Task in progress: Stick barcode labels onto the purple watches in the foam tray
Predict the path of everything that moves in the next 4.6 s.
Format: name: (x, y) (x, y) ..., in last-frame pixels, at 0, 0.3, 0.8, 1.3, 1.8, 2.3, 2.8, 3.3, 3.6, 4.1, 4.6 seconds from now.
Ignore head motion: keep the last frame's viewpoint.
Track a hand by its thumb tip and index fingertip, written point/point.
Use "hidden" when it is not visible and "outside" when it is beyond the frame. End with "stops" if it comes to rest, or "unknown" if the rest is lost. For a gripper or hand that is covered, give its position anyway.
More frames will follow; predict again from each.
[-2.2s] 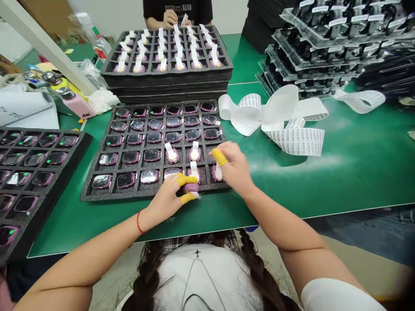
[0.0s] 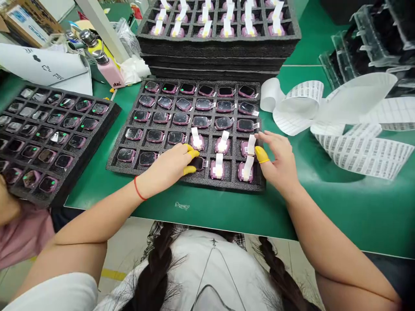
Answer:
purple smartwatch: (196, 162) (197, 165) (206, 175) (205, 177) (207, 183) (204, 186) (206, 188) (206, 189) (207, 185) (206, 187) (208, 176)
left hand: (194, 169)/(197, 157) (196, 162)/(197, 161) (208, 183)/(209, 167) (208, 180)/(206, 172) (203, 184)/(205, 177) (203, 184)/(205, 180) (204, 181)/(205, 181) (205, 183)/(205, 182) (204, 181)/(204, 181) (207, 196)/(208, 181) (206, 197)/(208, 189)
right hand: (257, 151)/(253, 135) (225, 156)/(219, 152) (206, 170)/(209, 164) (207, 173)/(206, 175) (207, 194)/(205, 193) (205, 195)/(204, 186) (207, 187)/(206, 184) (210, 184)/(208, 184) (212, 183)/(212, 187) (217, 167)/(227, 176) (219, 166)/(224, 171)

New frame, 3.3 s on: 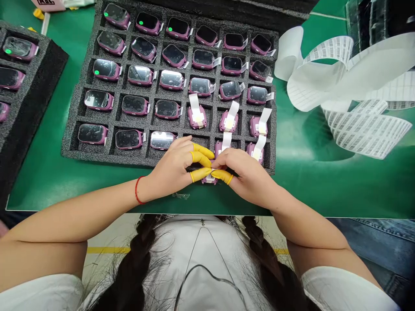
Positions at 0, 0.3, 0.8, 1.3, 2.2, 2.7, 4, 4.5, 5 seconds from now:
purple smartwatch: (209, 175) (211, 172) (210, 173) (212, 160) (211, 162) stops
small barcode label: hidden hidden (227, 154) (227, 150) (213, 165) stops
left hand: (209, 170)/(209, 169) (207, 167)/(207, 167) (212, 184)/(213, 167) (213, 187)/(214, 177) (213, 170)/(217, 148) (213, 169)/(218, 146) (212, 170)/(218, 148) (213, 170)/(217, 148) (200, 172)/(215, 146)
right hand: (215, 170)/(213, 171) (220, 171)/(221, 176) (230, 150)/(240, 161) (230, 149)/(236, 155) (219, 160)/(221, 167) (218, 161)/(220, 166) (219, 161)/(220, 167) (224, 158)/(220, 161) (208, 153)/(215, 157)

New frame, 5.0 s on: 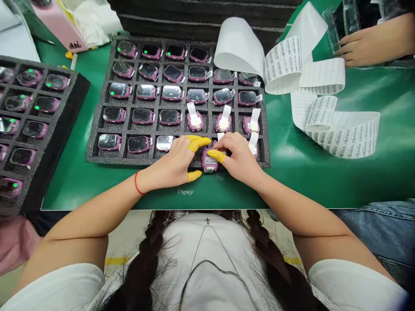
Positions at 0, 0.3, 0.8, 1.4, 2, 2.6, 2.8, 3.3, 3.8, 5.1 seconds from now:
purple smartwatch: (209, 160) (210, 160) (194, 150) stops
purple smartwatch: (165, 143) (165, 143) (166, 140) (166, 137) (209, 158) (209, 157) (210, 157) (210, 157) (207, 159) (207, 162)
small barcode label: hidden hidden hidden hidden hidden hidden hidden hidden (218, 154) (209, 164)
left hand: (200, 168)/(212, 144) (210, 169)/(214, 146) (197, 141)/(195, 144) (172, 141)/(174, 134) (211, 162)/(213, 147) (209, 162)/(209, 159) (207, 161)/(208, 160) (206, 162)/(207, 164) (208, 172)/(213, 148) (213, 170)/(214, 146)
right hand: (206, 150)/(213, 154) (210, 148)/(212, 154) (225, 137)/(222, 144) (223, 141)/(221, 147) (220, 154)/(215, 151) (210, 165)/(210, 163) (212, 163)/(208, 164) (225, 150)/(229, 154) (219, 149)/(225, 155) (214, 159)/(215, 164)

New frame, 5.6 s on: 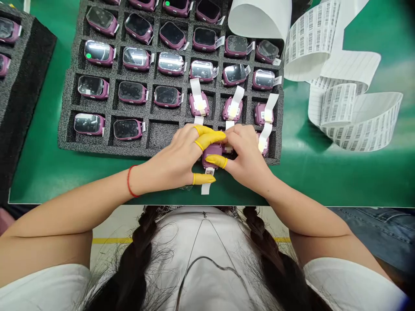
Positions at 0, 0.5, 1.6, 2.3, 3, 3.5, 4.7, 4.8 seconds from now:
purple smartwatch: (213, 155) (211, 156) (166, 135) stops
purple smartwatch: (168, 97) (168, 97) (163, 86) (215, 157) stops
left hand: (211, 173)/(223, 139) (212, 167)/(216, 141) (171, 96)/(176, 87) (212, 155)/(214, 152) (213, 158)/(213, 158) (212, 156)/(211, 158) (218, 176)/(218, 148) (218, 177)/(218, 147)
right hand: (205, 155)/(216, 148) (222, 140)/(220, 153) (235, 131)/(227, 141) (221, 163)/(210, 165) (218, 162)/(213, 161) (224, 163)/(222, 169) (221, 155)/(224, 160) (222, 155)/(224, 160)

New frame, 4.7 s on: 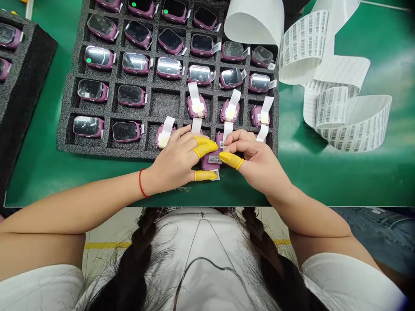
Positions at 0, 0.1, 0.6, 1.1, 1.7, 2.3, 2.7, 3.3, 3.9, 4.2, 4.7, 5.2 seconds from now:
left hand: (216, 177)/(216, 149) (216, 178)/(215, 149) (217, 175)/(214, 148) (218, 176)/(215, 148) (219, 176)/(216, 148) (218, 176)/(216, 148) (218, 175)/(215, 148) (218, 175)/(215, 148) (217, 174)/(215, 144) (216, 171)/(218, 143) (210, 170)/(215, 135) (215, 164)/(217, 136)
right hand: (219, 156)/(221, 161) (219, 156)/(222, 161) (216, 158)/(218, 163) (217, 158)/(219, 164) (216, 159)/(218, 164) (217, 159)/(218, 164) (216, 159)/(218, 164) (216, 159)/(218, 164) (203, 159)/(214, 150) (205, 151)/(216, 151) (207, 150)/(214, 151) (218, 144)/(215, 149)

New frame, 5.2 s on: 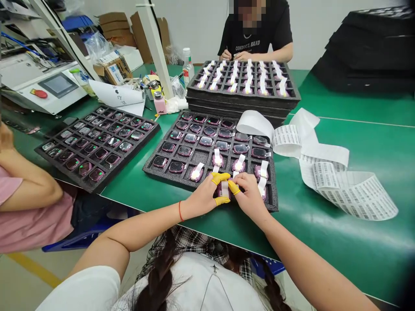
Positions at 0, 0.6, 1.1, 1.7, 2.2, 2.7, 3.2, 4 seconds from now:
purple smartwatch: (223, 189) (201, 148) (201, 156) stops
purple smartwatch: (206, 141) (206, 141) (206, 139) (223, 185) (226, 185) (225, 186) (225, 187) (223, 196)
left hand: (227, 198)/(229, 177) (204, 148)/(206, 146) (208, 145)/(210, 140) (225, 189)/(227, 176) (222, 191)/(225, 188) (222, 190)/(225, 190) (222, 190)/(225, 190) (222, 206)/(227, 196)
right hand: (229, 182)/(227, 186) (241, 179)/(237, 180) (244, 178)/(239, 177) (226, 185)/(227, 181) (229, 190)/(227, 192) (227, 192)/(223, 189) (229, 191)/(225, 193) (238, 179)/(241, 185)

